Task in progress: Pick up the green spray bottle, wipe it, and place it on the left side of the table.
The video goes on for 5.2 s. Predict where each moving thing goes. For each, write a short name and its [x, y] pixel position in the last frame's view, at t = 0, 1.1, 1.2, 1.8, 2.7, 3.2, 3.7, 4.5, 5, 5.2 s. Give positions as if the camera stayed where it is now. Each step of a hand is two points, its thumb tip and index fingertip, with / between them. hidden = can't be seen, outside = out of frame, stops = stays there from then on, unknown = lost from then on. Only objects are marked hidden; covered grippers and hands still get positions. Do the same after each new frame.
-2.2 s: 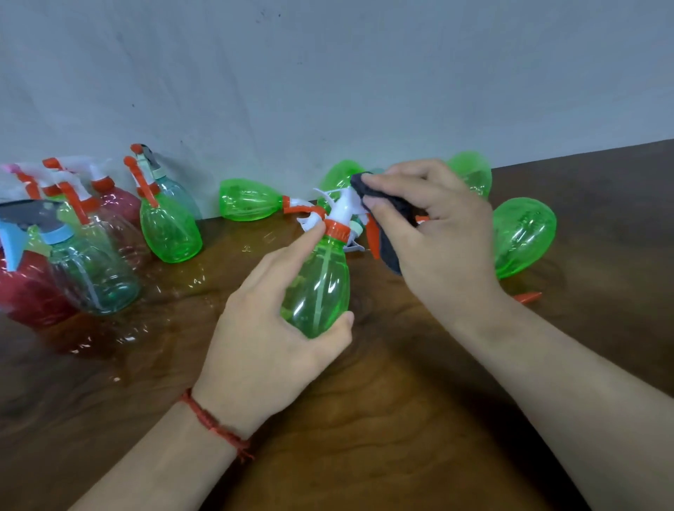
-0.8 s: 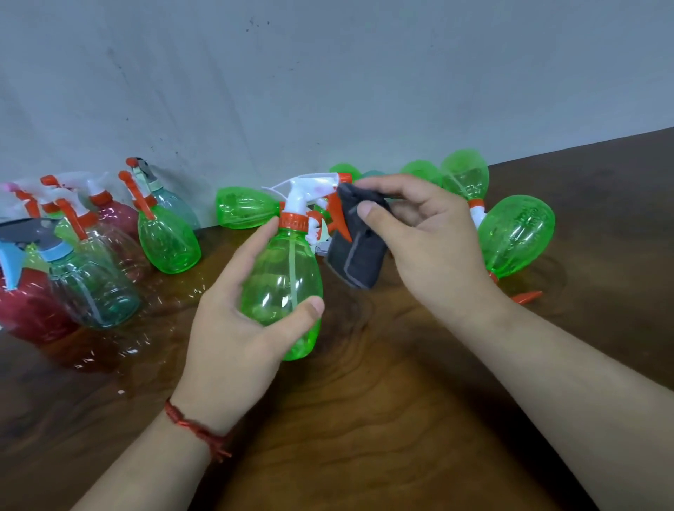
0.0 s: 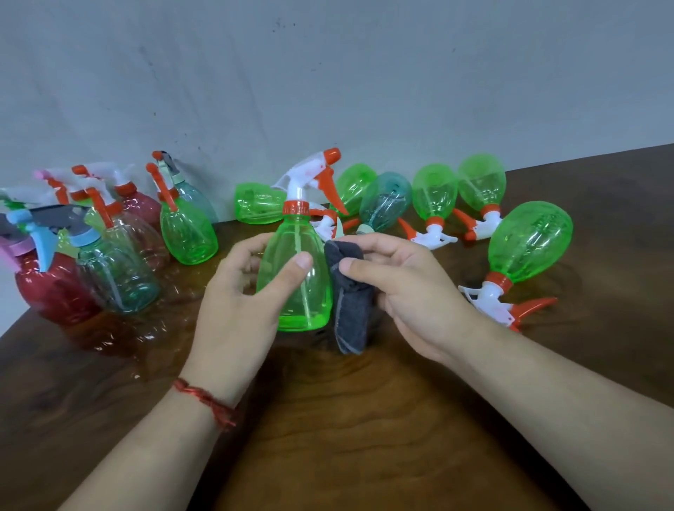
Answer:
green spray bottle: [296, 256] [317, 269] [312, 267] [331, 287] [318, 285] [299, 272] [281, 261] [192, 247] [170, 248] [167, 251]
dark gray cloth: [352, 296] [380, 228] [378, 235] [392, 221] [387, 237] [385, 243] [381, 260] [230, 294] [234, 274] [257, 265]
left hand: [309, 252]/[290, 235] [332, 302]/[315, 238] [327, 301]/[311, 238] [322, 301]/[336, 253] [297, 289]/[321, 245] unknown
right hand: [345, 266]/[335, 245] [380, 211]/[367, 190] [379, 218]/[362, 200] [396, 212]/[374, 193] [401, 216]/[371, 206] [395, 211]/[378, 189] [394, 224]/[367, 212] [228, 270]/[195, 241] [232, 248]/[224, 229] [264, 245]/[257, 219]

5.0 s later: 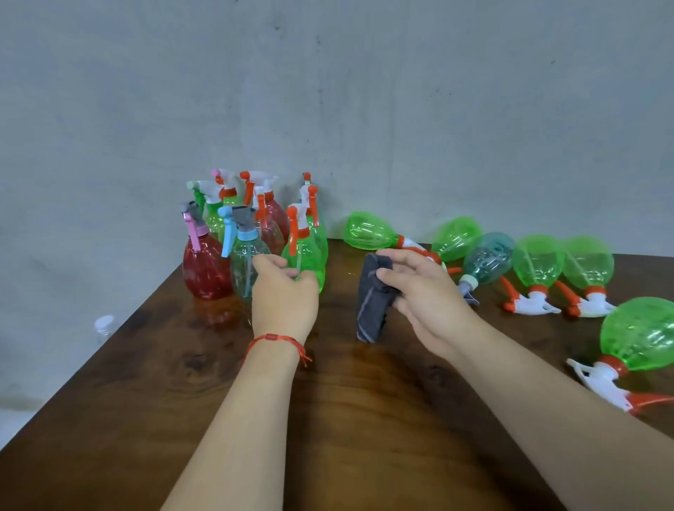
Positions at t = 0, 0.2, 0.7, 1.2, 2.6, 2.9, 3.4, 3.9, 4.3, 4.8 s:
green spray bottle: [379, 234] [379, 234] [379, 234] [379, 234] [446, 302] [445, 305] [451, 318] [403, 280] [453, 316] [403, 291]
dark gray cloth: [374, 297] [405, 296] [448, 311] [520, 307] [496, 328] [496, 330] [501, 298] [461, 336] [495, 307] [457, 337]
left hand: [301, 271]/[285, 262] [345, 269]/[336, 275] [448, 326]/[463, 295] [439, 292]/[443, 280] [498, 337]/[452, 290] [469, 368]/[437, 279] [463, 373]/[461, 278] [435, 335]/[408, 252] [475, 365]/[454, 275] [450, 338]/[402, 261]
right hand: [378, 274]/[374, 257] [418, 281]/[411, 258] [452, 320]/[448, 294] [538, 270]/[515, 268] [492, 291]/[476, 281] [483, 296]/[473, 275] [498, 297]/[491, 274] [474, 331]/[442, 314] [501, 304]/[486, 281] [478, 330]/[451, 321]

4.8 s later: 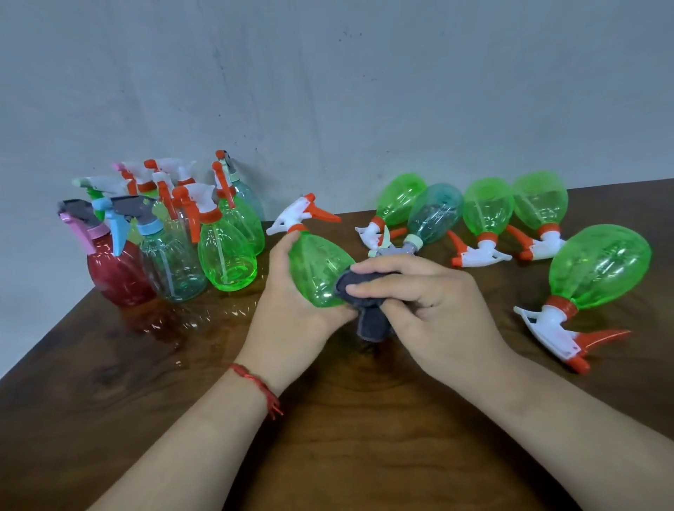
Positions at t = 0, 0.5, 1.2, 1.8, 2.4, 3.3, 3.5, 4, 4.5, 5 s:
green spray bottle: [317, 261] [365, 275] [367, 280] [337, 270] [375, 283] [364, 273] [330, 263] [363, 279] [317, 254] [375, 272]
dark gray cloth: [368, 302] [393, 255] [395, 255] [370, 271] [395, 250] [395, 252] [379, 276] [399, 265] [376, 287] [410, 246]
left hand: [368, 305]/[307, 227] [397, 339]/[351, 237] [398, 347]/[356, 240] [382, 314]/[325, 231] [404, 350]/[364, 242] [395, 333]/[348, 236] [375, 303]/[318, 228] [393, 343]/[351, 236] [363, 290]/[301, 219] [401, 338]/[351, 234]
right hand: [394, 291]/[356, 286] [407, 264]/[381, 240] [402, 264]/[378, 231] [395, 278]/[359, 262] [404, 259]/[380, 232] [405, 260]/[376, 229] [397, 271]/[360, 254] [409, 259]/[374, 230] [396, 277]/[357, 257] [414, 251]/[389, 216]

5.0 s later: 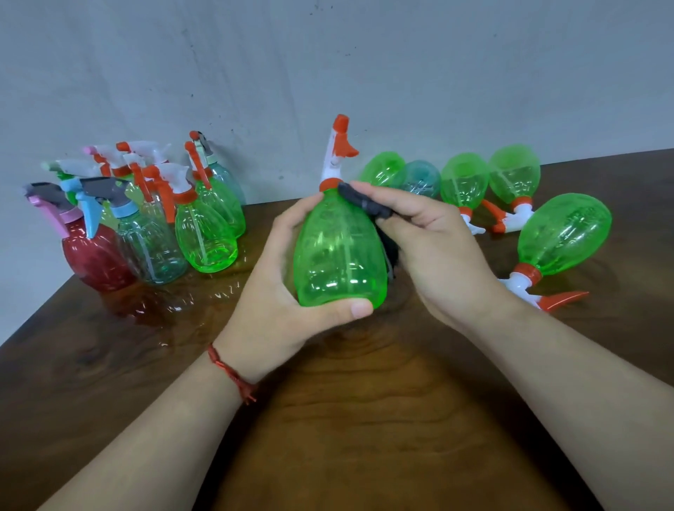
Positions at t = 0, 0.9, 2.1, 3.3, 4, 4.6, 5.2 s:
green spray bottle: [338, 239] [317, 242] [343, 254] [347, 251] [301, 240] [295, 238] [344, 245]
dark gray cloth: [377, 216] [359, 250] [375, 232] [374, 224] [353, 269] [351, 261] [371, 215]
left hand: [367, 303]/[319, 206] [354, 292]/[305, 204] [360, 320]/[335, 222] [367, 321]/[335, 217] [347, 285]/[287, 201] [344, 263]/[274, 199] [371, 310]/[331, 213]
right hand: [382, 222]/[354, 186] [376, 241]/[334, 224] [376, 222]/[356, 205] [376, 220]/[359, 201] [357, 252]/[329, 240] [357, 245]/[333, 226] [373, 222]/[354, 199]

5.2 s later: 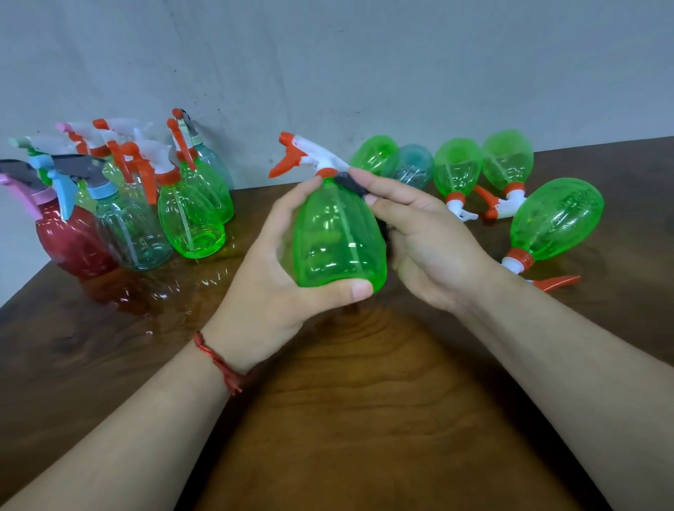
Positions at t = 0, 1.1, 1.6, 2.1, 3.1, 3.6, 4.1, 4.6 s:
green spray bottle: [336, 227] [342, 233] [326, 236] [312, 216] [313, 227] [336, 234] [289, 218] [342, 234]
dark gray cloth: [363, 196] [353, 193] [342, 211] [360, 219] [344, 214] [354, 201] [343, 243] [359, 196]
left hand: [363, 294]/[322, 194] [361, 302]/[325, 196] [360, 298]/[321, 191] [351, 270]/[293, 176] [352, 280]/[300, 184] [365, 306]/[332, 196] [340, 262]/[279, 176] [367, 300]/[328, 190]
right hand: [365, 204]/[347, 179] [366, 206]/[346, 183] [359, 217]/[333, 198] [359, 213]/[341, 189] [355, 223]/[333, 201] [364, 208]/[345, 187] [348, 233]/[322, 213] [369, 207]/[352, 183]

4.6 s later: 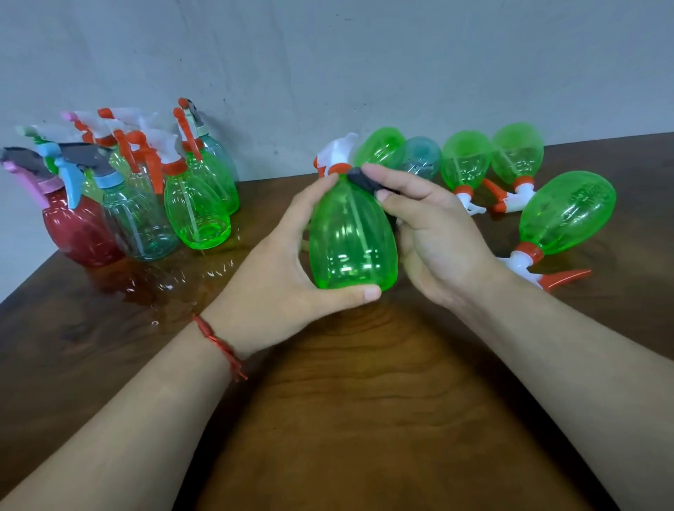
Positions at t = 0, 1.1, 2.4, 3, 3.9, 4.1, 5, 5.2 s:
green spray bottle: [350, 225] [316, 212] [294, 206] [278, 205] [259, 184] [284, 190] [312, 218] [343, 230]
dark gray cloth: [368, 186] [358, 212] [358, 232] [327, 263] [334, 253] [349, 261] [389, 188] [370, 202]
left hand: [374, 292]/[336, 180] [357, 267]/[303, 168] [285, 193]/[269, 182] [282, 193]/[255, 179] [299, 194]/[244, 163] [313, 204]/[268, 168] [356, 254]/[279, 164] [374, 273]/[311, 172]
right hand: [377, 198]/[360, 173] [363, 209]/[346, 186] [354, 213]/[363, 193] [324, 242]/[313, 229] [342, 223]/[348, 203] [352, 222]/[355, 202] [381, 184]/[371, 164] [363, 194]/[349, 182]

